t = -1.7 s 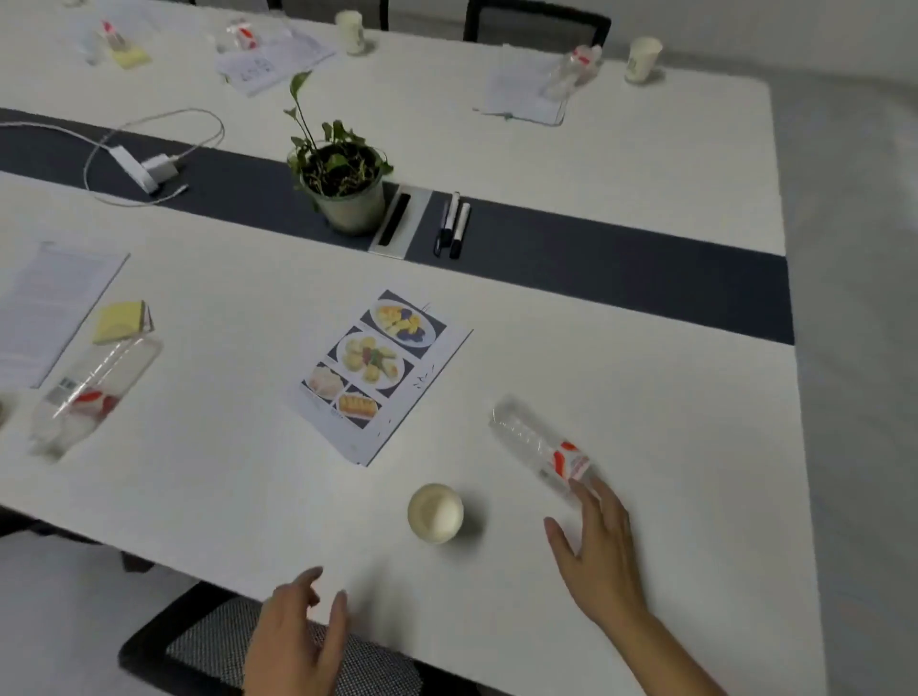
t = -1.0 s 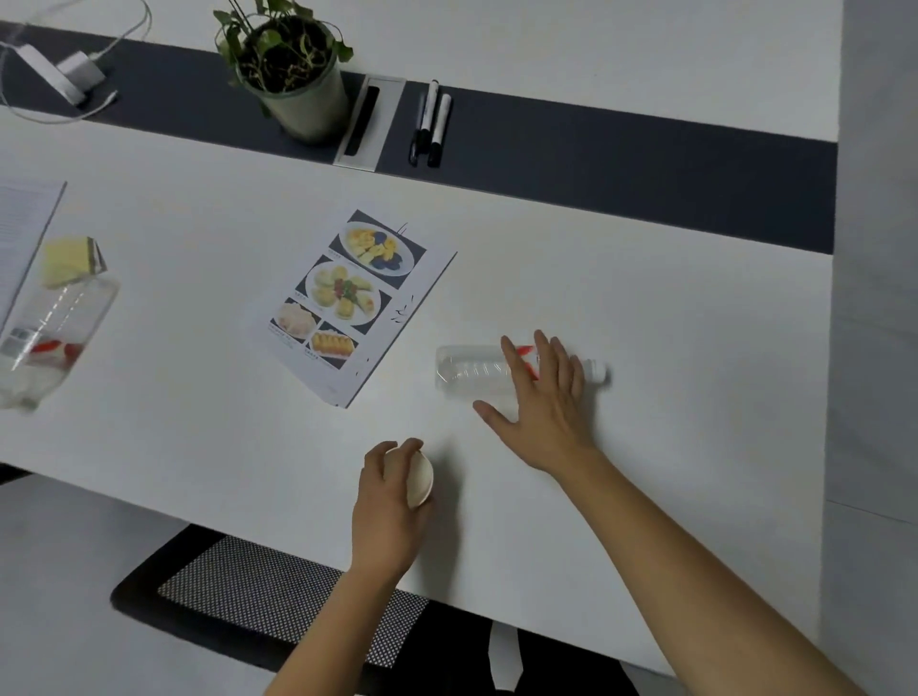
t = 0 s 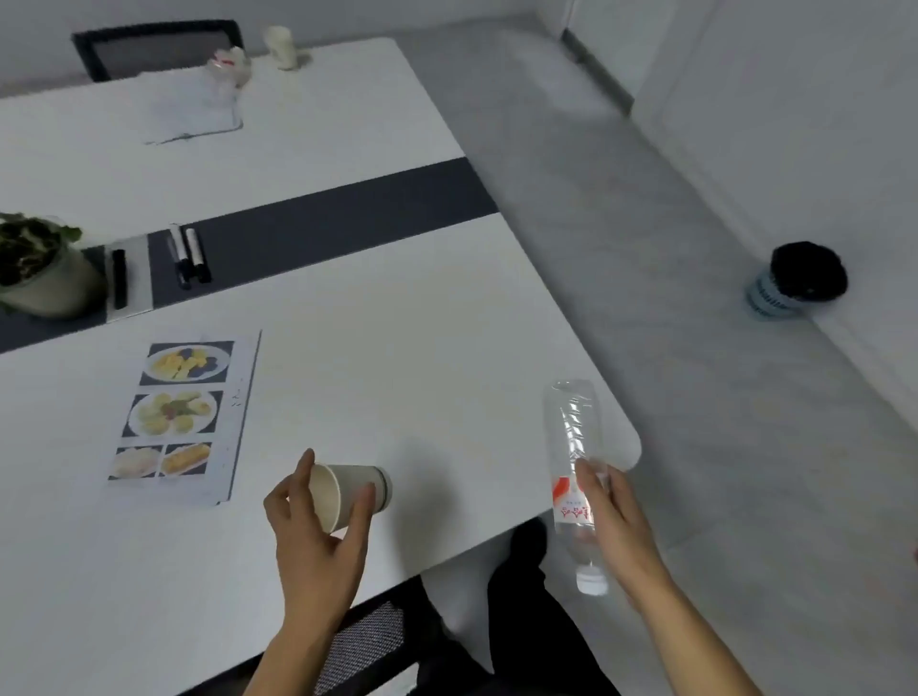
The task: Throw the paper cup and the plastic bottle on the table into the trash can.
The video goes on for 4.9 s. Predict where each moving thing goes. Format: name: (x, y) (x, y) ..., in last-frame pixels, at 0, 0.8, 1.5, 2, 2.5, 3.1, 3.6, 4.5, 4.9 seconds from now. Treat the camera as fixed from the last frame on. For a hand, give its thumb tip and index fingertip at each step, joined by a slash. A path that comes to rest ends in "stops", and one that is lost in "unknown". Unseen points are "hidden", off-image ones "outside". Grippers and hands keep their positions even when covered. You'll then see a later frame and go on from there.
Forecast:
paper cup: (349, 495) outside outside outside (896, 205) (782, 284) (779, 279) (779, 279) hidden
clear plastic bottle with red label: (577, 481) outside outside outside outside (798, 294) (788, 294) (788, 294) hidden
left hand: (373, 495)/(313, 452) outside outside outside outside/(908, 179) (800, 285)/(788, 267) (875, 210)/(858, 213) outside outside
right hand: (577, 468)/(579, 464) outside outside outside outside (813, 276)/(819, 285) (905, 231)/(895, 238) outside outside

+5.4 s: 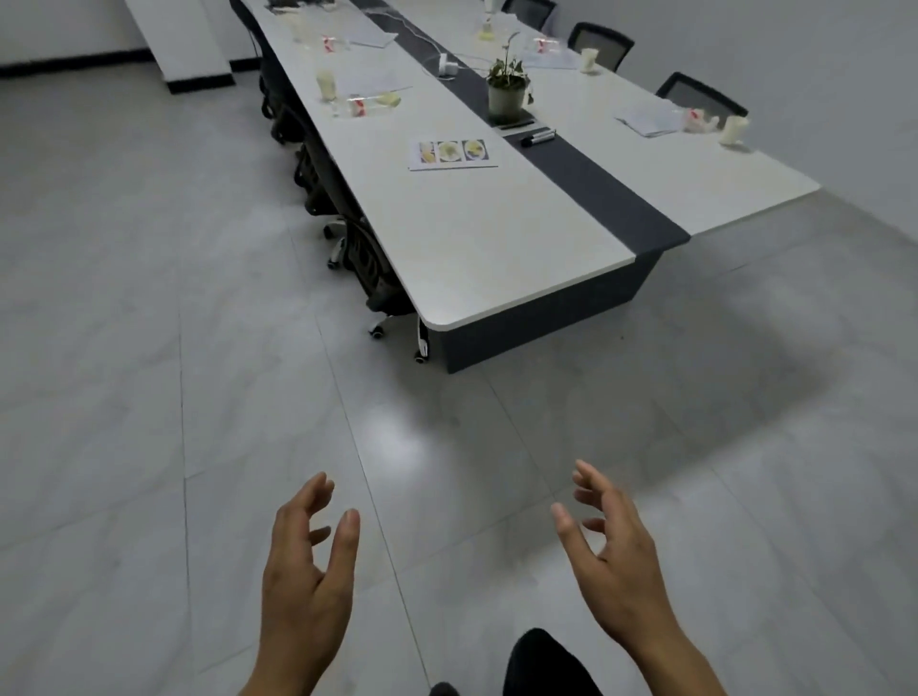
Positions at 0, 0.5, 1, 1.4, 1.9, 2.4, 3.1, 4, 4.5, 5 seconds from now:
paper cup: (327, 86) (327, 86) (327, 86) (327, 86) (327, 86) (327, 86) (332, 64) (294, 35) (232, 79) (263, 139)
clear plastic bottle with red label: (364, 105) (364, 105) (364, 105) (364, 105) (364, 105) (364, 105) (361, 91) (275, 60) (157, 134) (184, 214)
left hand: (352, 520)/(332, 474) (285, 267)/(270, 249) (197, 167)/(185, 159) (195, 82)/(193, 79) (230, 36)/(229, 30) (300, 50)/(304, 44) (335, 58)/(333, 50) (286, 31)/(307, 25) (219, 74)/(246, 72) (251, 142)/(277, 129)
right hand: (559, 511)/(576, 463) (405, 271)/(414, 252) (288, 159)/(297, 146) (278, 106)/(290, 97) (294, 61)/(306, 56) (334, 66)/(348, 61) (353, 90)/(370, 88) (268, 54)/(273, 59) (160, 120)/(151, 144) (188, 204)/(176, 226)

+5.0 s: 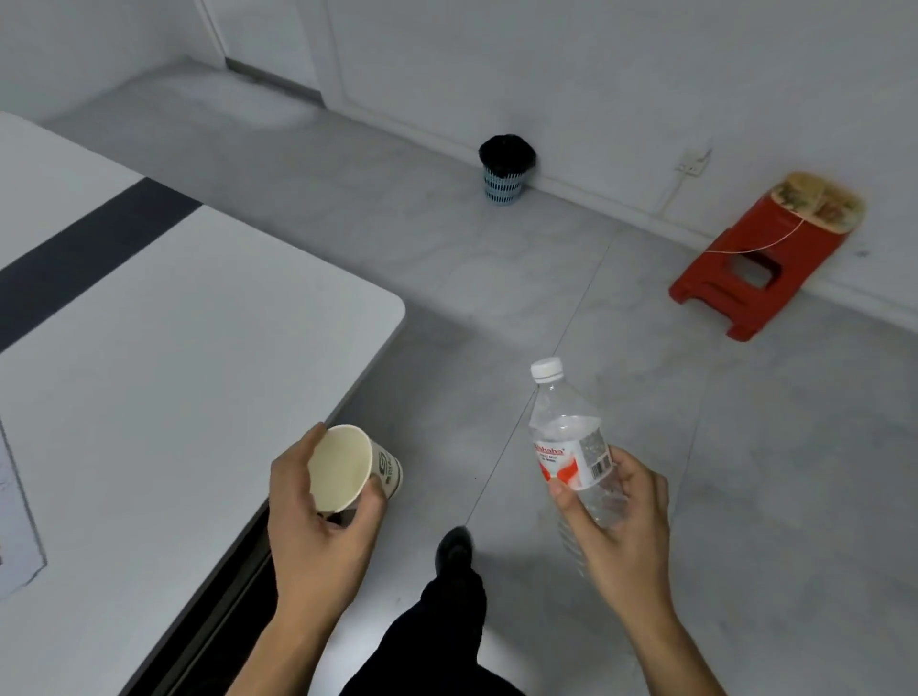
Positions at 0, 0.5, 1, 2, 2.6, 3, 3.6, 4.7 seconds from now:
paper cup: (353, 469) (489, 181) (524, 34) (509, 52) (500, 132) (500, 132) hidden hidden
clear plastic bottle with red label: (577, 459) (630, 209) (623, 56) (546, 56) (517, 119) (517, 119) hidden hidden
left hand: (375, 484)/(329, 430) (506, 187)/(482, 159) (538, 35)/(511, 25) (515, 56)/(502, 57) (506, 160)/(490, 158) (496, 105)/(488, 107) outside (678, 90)/(689, 81)
right hand: (556, 490)/(599, 447) (615, 219)/(645, 221) (612, 64)/(633, 62) (541, 62)/(552, 63) (520, 150)/(526, 158) (529, 94)/(526, 99) outside (575, 72)/(554, 82)

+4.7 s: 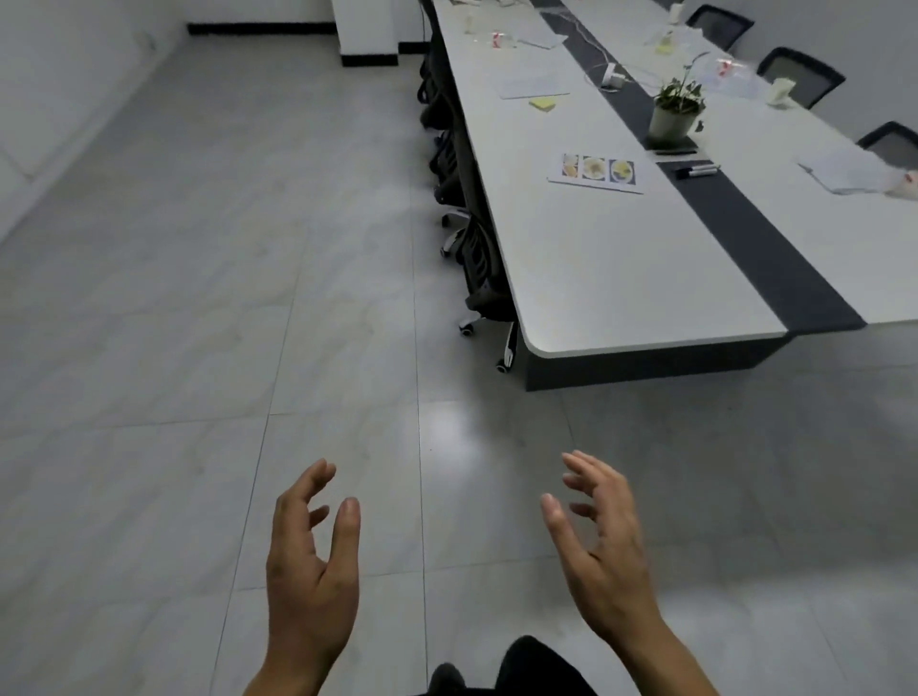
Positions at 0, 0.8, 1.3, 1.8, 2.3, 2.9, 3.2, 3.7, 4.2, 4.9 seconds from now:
paper cup: (470, 24) (470, 24) (470, 24) (470, 24) (470, 24) (470, 24) (470, 24) (473, 25) outside outside
clear plastic bottle with red label: (493, 40) (493, 40) (493, 40) (493, 40) (493, 40) (493, 40) (493, 40) (495, 40) (484, 6) outside
left hand: (352, 509)/(337, 469) (307, 189)/(293, 169) (285, 63)/(279, 53) (312, 1)/outside outside outside outside (469, 20)/(484, 15) outside outside
right hand: (550, 505)/(559, 460) (412, 183)/(418, 164) (370, 78)/(382, 69) (372, 20)/(380, 15) outside outside outside (479, 19)/(492, 28) outside outside

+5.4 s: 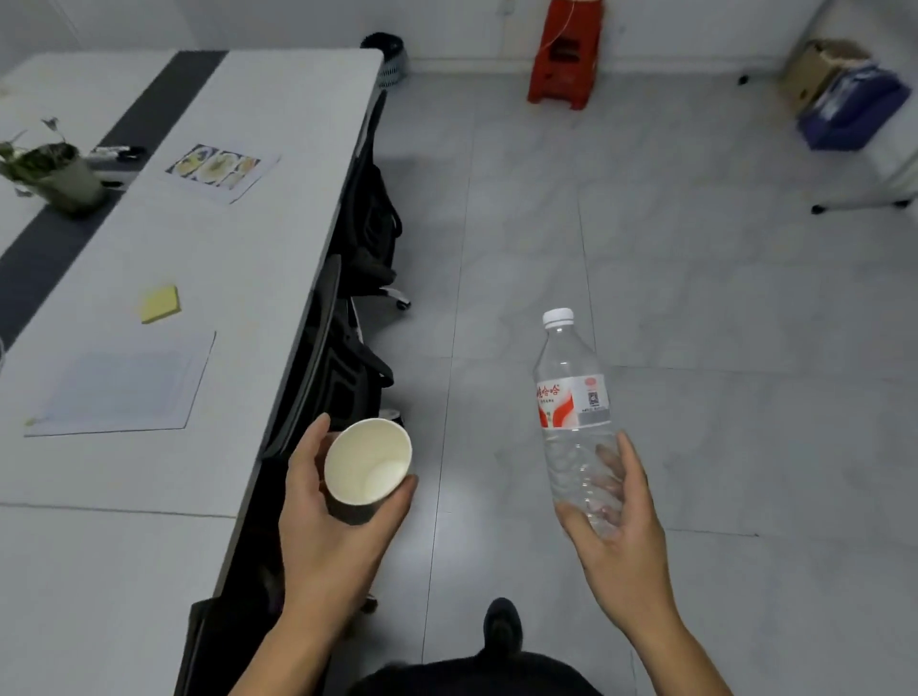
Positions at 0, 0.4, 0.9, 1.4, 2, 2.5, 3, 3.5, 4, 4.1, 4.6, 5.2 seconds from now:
paper cup: (367, 464) (430, 299) (478, 85) outside outside outside outside outside (375, 36) stops
clear plastic bottle with red label: (577, 420) (577, 298) (589, 113) (564, 12) outside outside outside outside (387, 32) stops
left hand: (420, 491)/(334, 415) (469, 312)/(405, 259) (504, 89)/(462, 64) outside outside outside outside outside (380, 34)/(368, 39) (384, 39)/(371, 45) outside outside
right hand: (557, 509)/(615, 437) (567, 345)/(608, 292) (575, 136)/(607, 101) (562, 18)/outside outside outside outside outside (386, 23)/(391, 27) (385, 27)/(391, 33) outside outside

